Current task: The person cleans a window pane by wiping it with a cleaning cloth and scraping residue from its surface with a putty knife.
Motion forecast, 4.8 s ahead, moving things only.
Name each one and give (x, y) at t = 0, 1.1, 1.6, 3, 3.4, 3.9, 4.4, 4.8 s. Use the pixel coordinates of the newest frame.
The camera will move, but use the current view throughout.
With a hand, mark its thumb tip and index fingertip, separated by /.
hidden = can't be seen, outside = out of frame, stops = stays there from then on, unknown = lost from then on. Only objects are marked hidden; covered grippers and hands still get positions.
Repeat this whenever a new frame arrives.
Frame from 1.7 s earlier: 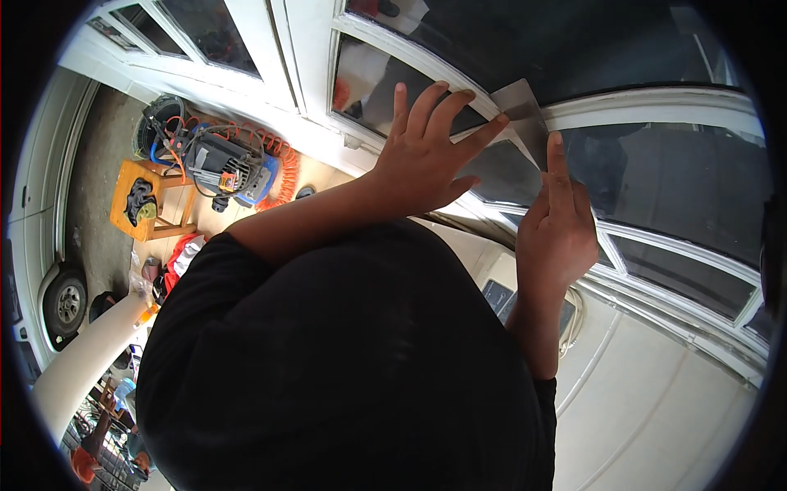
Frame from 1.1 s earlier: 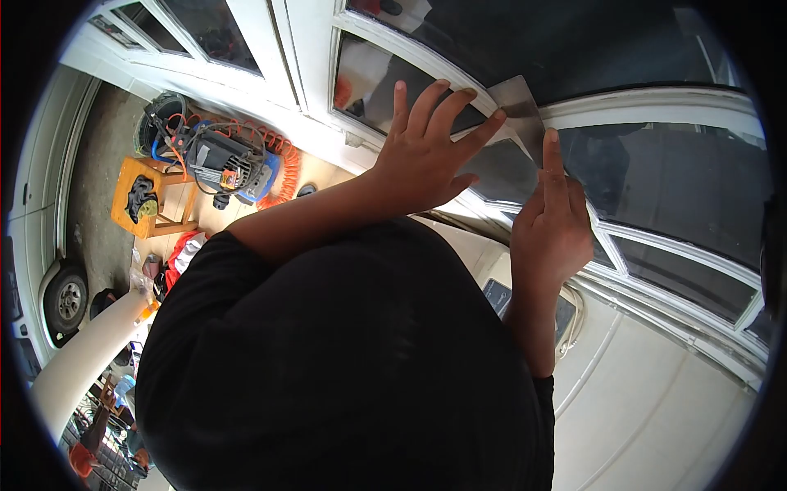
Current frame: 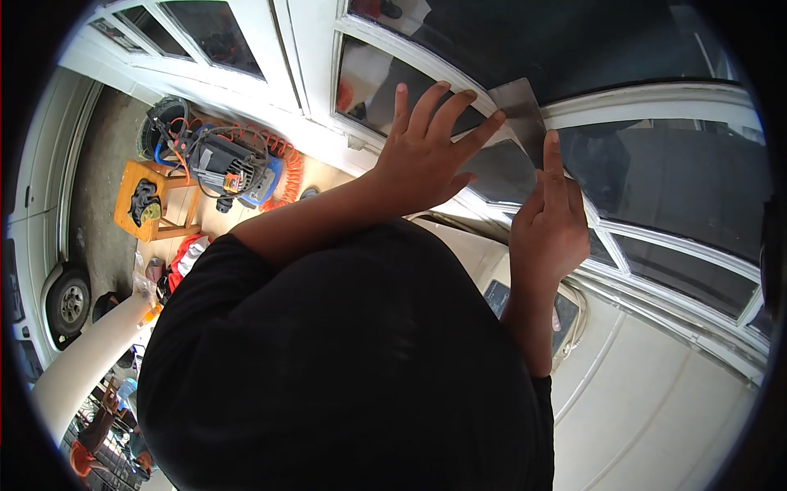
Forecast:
metal putty knife: (526, 124) (520, 118) (517, 117) (513, 203) (501, 202) (486, 203) (510, 187) (538, 135)
right hand: (546, 176)/(549, 133) (543, 172)/(544, 131) (545, 172)/(543, 129) (508, 235)/(508, 214) (496, 235)/(497, 212) (490, 234)/(484, 209) (506, 226)/(529, 194) (549, 177)/(563, 142)

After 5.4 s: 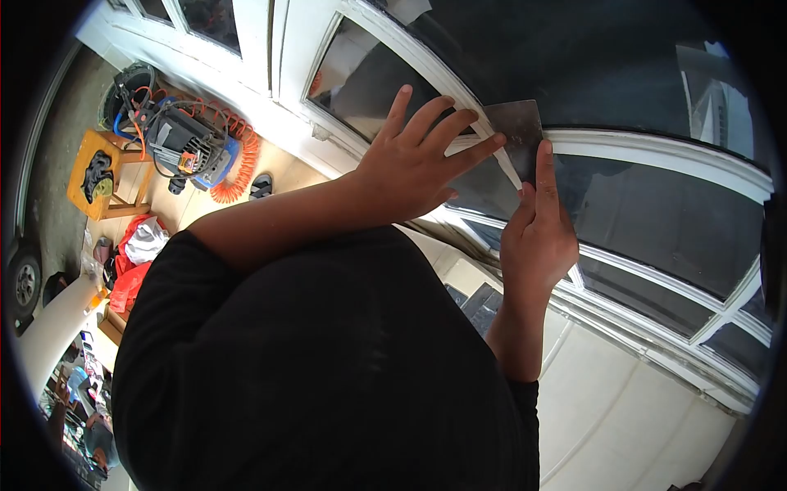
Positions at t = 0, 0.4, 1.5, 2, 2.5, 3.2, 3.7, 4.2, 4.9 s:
metal putty knife: (523, 146) (520, 141) (518, 146) (515, 143) (512, 140) (512, 138) (511, 136) (506, 132) (490, 164)
right hand: (533, 184)/(546, 142) (533, 183)/(546, 140) (527, 188)/(544, 145) (523, 182)/(540, 144) (523, 182)/(536, 144) (525, 191)/(539, 138) (522, 190)/(537, 138) (523, 192)/(535, 135) (485, 196)/(520, 162)

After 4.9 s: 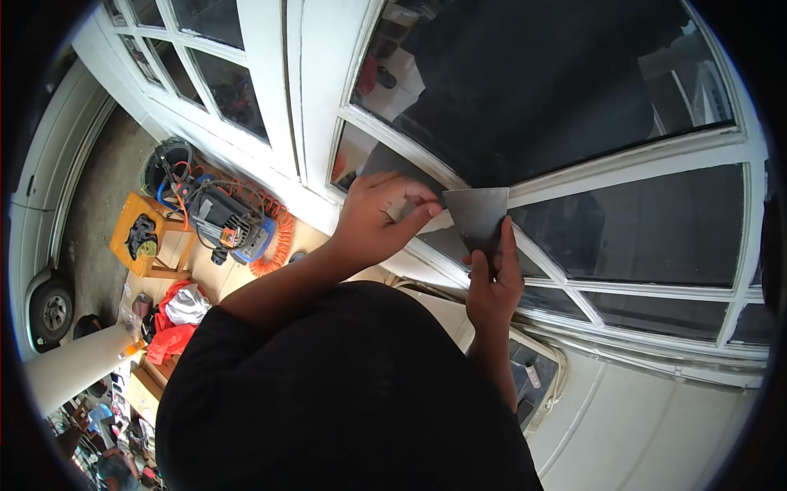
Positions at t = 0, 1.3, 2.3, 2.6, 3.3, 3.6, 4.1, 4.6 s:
metal putty knife: (480, 226) (493, 221) (485, 195) stops
left hand: (437, 212)/(428, 207) (450, 249)/(461, 208) (449, 253)/(473, 198) stops
right hand: (479, 254)/(505, 218) (502, 255)/(515, 216) (507, 246)/(504, 195) stops

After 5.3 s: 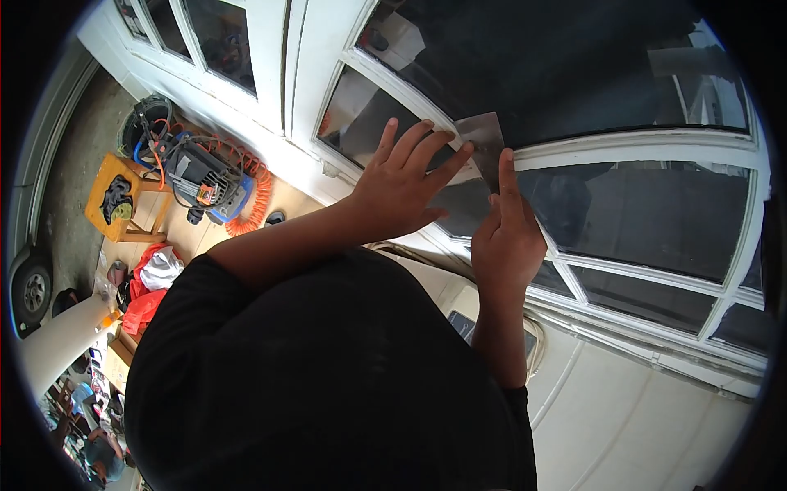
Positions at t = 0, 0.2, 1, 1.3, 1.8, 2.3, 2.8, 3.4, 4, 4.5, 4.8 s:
metal putty knife: (487, 152) (485, 149) (486, 150) (486, 149) (480, 143) (475, 139) (486, 149) (480, 144) (487, 149) (477, 140) (476, 138)
left hand: (443, 212)/(472, 154) (443, 211)/(471, 152) (443, 212)/(469, 150) (443, 211)/(469, 149) (444, 211)/(464, 144) (445, 213)/(462, 141) (444, 213)/(469, 149) (446, 212)/(468, 146) unknown
right hand: (504, 207)/(509, 152) (504, 204)/(510, 151) (503, 202)/(508, 148) (502, 202)/(507, 147) (498, 194)/(501, 145) (498, 192)/(498, 143) (503, 203)/(507, 148) (502, 202)/(506, 146) (504, 201)/(506, 148) (499, 192)/(499, 137) (497, 192)/(495, 134)

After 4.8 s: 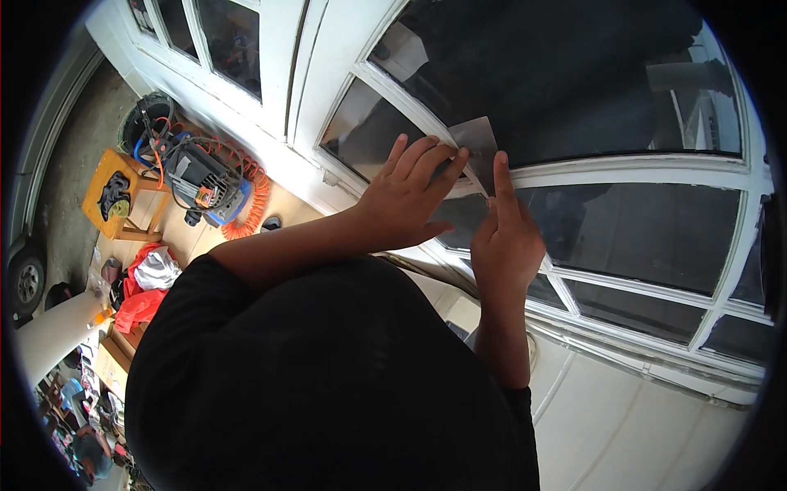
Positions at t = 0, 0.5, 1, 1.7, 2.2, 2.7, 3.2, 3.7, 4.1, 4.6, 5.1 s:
metal putty knife: (480, 156) (481, 155) (477, 149) (465, 138) (469, 140) (458, 127) (449, 117) (428, 97) (415, 84) (475, 147) (472, 138)
right hand: (497, 208)/(499, 154) (497, 203)/(501, 152) (495, 200)/(496, 146) (487, 194)/(485, 136) (488, 195)/(488, 138) (482, 182)/(477, 128) (477, 174)/(469, 116) (457, 148)/(447, 98) (449, 139)/(436, 90) (498, 204)/(494, 149) (500, 191)/(491, 141)

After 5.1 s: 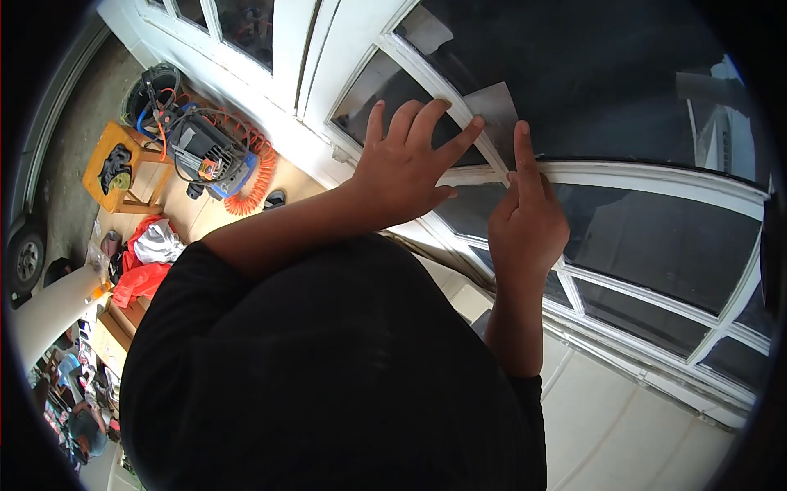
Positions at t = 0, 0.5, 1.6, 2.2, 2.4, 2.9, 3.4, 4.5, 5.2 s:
metal putty knife: (499, 125) (499, 129) (509, 146) (506, 143) (510, 145) (510, 149) (501, 142) (502, 141) (482, 122)
left hand: (451, 189)/(486, 131) (452, 192)/(485, 131) (455, 199)/(493, 147) stops
right hand: (524, 184)/(521, 131) (524, 187)/(520, 133) (527, 207)/(527, 148) (525, 197)/(527, 149) (524, 197)/(529, 150) (523, 201)/(530, 151) (514, 200)/(523, 143) (499, 192)/(525, 136) (492, 190)/(506, 120)

